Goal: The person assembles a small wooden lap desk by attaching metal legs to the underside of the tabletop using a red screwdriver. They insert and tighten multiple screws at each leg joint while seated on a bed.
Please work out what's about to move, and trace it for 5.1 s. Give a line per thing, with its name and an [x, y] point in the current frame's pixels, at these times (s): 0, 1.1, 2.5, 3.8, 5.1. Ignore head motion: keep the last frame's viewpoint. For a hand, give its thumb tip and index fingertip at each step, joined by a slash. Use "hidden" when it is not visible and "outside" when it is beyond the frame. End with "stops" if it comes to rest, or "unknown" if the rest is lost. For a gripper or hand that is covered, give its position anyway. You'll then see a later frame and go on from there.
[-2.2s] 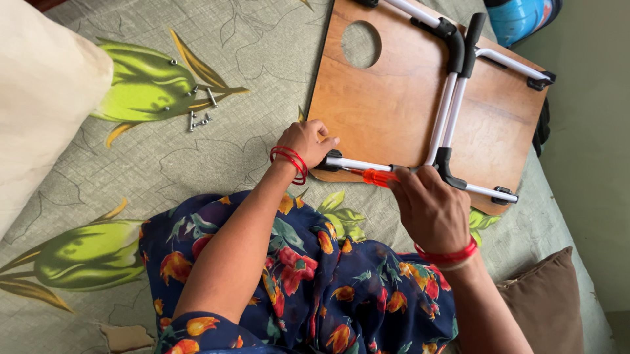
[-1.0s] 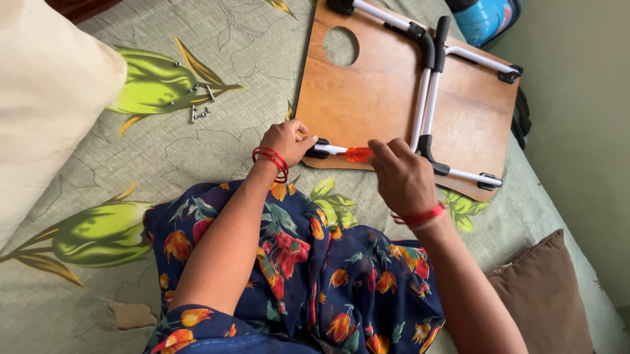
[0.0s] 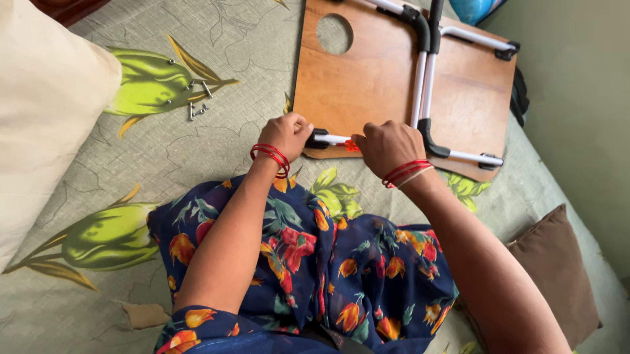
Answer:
red screwdriver: [351, 146] [354, 150] [334, 151] [340, 124] [299, 85]
small silver screw: [192, 84] [192, 84] [192, 84] [192, 84] [252, 64]
left hand: [311, 125]/[303, 127] [316, 147]/[304, 134] [321, 146]/[310, 132] [315, 123]/[304, 120] [284, 73]/[303, 90]
right hand: [357, 141]/[374, 144] [360, 151]/[370, 146] [344, 157]/[350, 155] [350, 136]/[354, 118] [316, 100]/[318, 82]

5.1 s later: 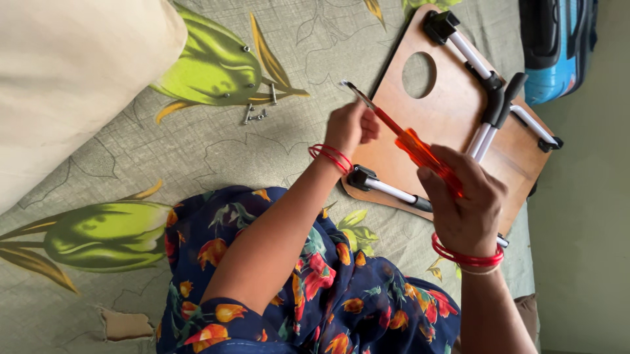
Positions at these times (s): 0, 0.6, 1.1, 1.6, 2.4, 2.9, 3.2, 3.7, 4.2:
red screwdriver: [409, 144] [422, 163] [424, 167] [422, 177] [429, 172] [411, 190] [399, 191] [389, 188] [392, 189]
small silver screw: [345, 84] [370, 109] [368, 114] [370, 130] [372, 139] hidden hidden hidden hidden
left hand: [361, 95]/[373, 118] [364, 93]/[363, 114] [367, 96]/[361, 116] [373, 114]/[364, 132] [377, 108]/[365, 132] [355, 98]/[353, 112] [357, 100]/[355, 116] [367, 108]/[361, 123] [375, 123]/[364, 135]
right hand: [425, 168]/[434, 150] [433, 186]/[443, 172] [436, 190]/[444, 174] [433, 201]/[440, 186] [452, 193]/[456, 182] [427, 203]/[437, 193] [411, 205]/[418, 194] [393, 202]/[403, 193] [408, 207]/[410, 192]

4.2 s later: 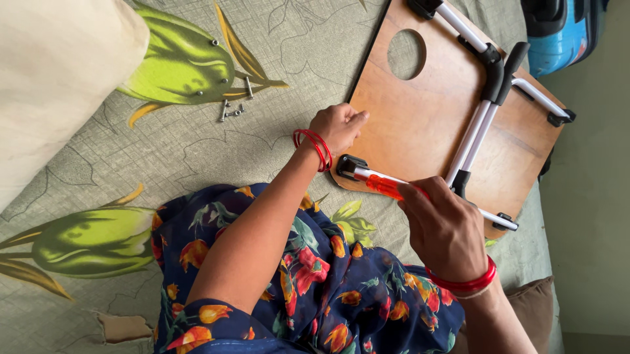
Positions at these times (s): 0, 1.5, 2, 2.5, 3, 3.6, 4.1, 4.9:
red screwdriver: [380, 184] [385, 184] [384, 187] [389, 185] [388, 186] [386, 184] [380, 192] [370, 193]
left hand: [367, 114]/[356, 126] [392, 142]/[378, 161] [394, 144]/[380, 163] [392, 145]/[378, 162] [394, 148]/[378, 163] [394, 147]/[376, 165] [390, 147]/[373, 165] [388, 153]/[367, 172]
right hand: [397, 202]/[398, 186] [405, 196]/[408, 178] [409, 210]/[406, 197] [416, 202]/[417, 184] [410, 195]/[415, 178] [408, 210]/[410, 190] [395, 214]/[394, 207] [372, 209]/[378, 189]

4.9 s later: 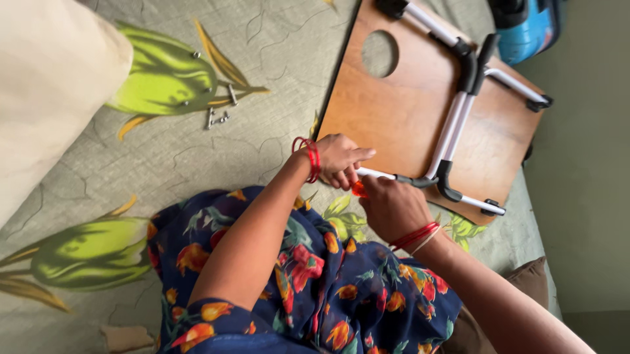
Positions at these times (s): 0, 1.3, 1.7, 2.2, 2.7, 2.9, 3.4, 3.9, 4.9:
red screwdriver: [359, 188] [367, 185] [393, 145] [291, 106] [270, 95] [285, 92] [381, 118] [390, 128] [385, 127]
small silver screw: [208, 89] [208, 89] [208, 89] [208, 89] [220, 81] [222, 74] [319, 79] [333, 89] [333, 84]
left hand: [374, 148]/[357, 169] [360, 143]/[337, 157] [337, 106]/[341, 123] [331, 100]/[337, 109] [344, 110]/[349, 113] [336, 100]/[338, 102] [329, 85]/[308, 66] [313, 84]/[329, 92] [322, 84]/[337, 95]
right hand: [363, 202]/[367, 183] [369, 190]/[382, 185] [402, 161]/[410, 152] [306, 122]/[308, 103] [283, 114]/[282, 95] [301, 110]/[302, 89] [397, 135]/[403, 120] [404, 145]/[410, 130] [397, 145]/[404, 130]

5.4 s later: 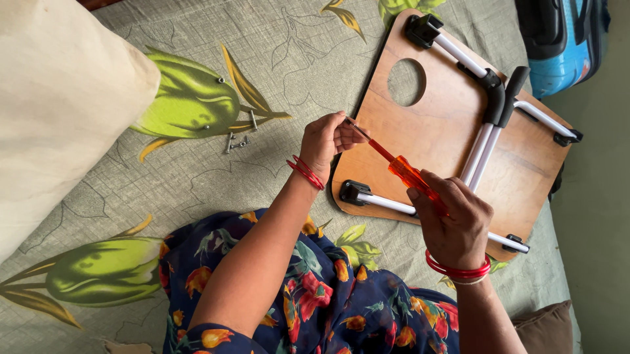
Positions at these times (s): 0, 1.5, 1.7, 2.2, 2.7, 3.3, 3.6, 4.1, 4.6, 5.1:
red screwdriver: [402, 168] [460, 203] [476, 205] [487, 199] [477, 197] [464, 200] [446, 206] [435, 209] [425, 204] [434, 201]
left hand: [341, 112]/[354, 124] [356, 136]/[355, 144] [357, 136]/[356, 141] [355, 139]/[354, 150] [356, 139]/[354, 151] [359, 143]/[358, 155] [362, 146]/[358, 158] [364, 148]/[359, 160] [369, 150]/[361, 162] [371, 153]/[365, 163]
right hand: [414, 189]/[422, 171] [496, 214]/[498, 207] [489, 220]/[497, 203] [502, 209]/[514, 200] [487, 212]/[498, 202] [472, 224]/[482, 200] [447, 226]/[465, 199] [445, 218]/[456, 200] [430, 215]/[447, 208] [446, 216]/[457, 199]

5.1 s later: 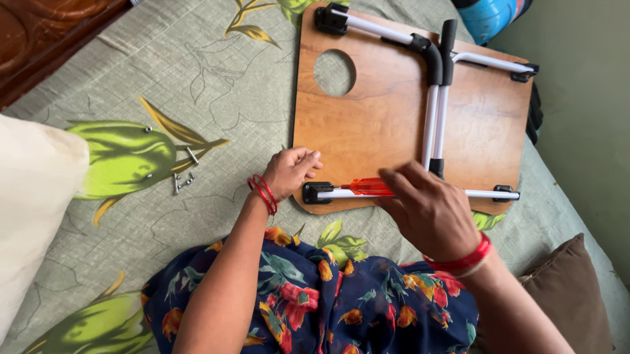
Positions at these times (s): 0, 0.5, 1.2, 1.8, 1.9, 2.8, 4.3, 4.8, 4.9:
red screwdriver: [364, 187] [361, 192] [359, 197] [354, 193] [352, 190] [350, 196] hidden [353, 190] [353, 190]
left hand: [316, 153]/[317, 164] [317, 153]/[317, 163] [322, 158]/[321, 166] [324, 159]/[323, 166] [323, 158]/[323, 165] [323, 159]/[322, 166] [328, 157]/[326, 164] stops
right hand: [379, 198]/[385, 179] [388, 205]/[378, 194] [371, 213]/[369, 195] [366, 200]/[370, 195] [363, 196]/[374, 195] [360, 207]/[369, 200] [354, 192]/[356, 197] [357, 190]/[368, 191] [355, 191]/[368, 187]

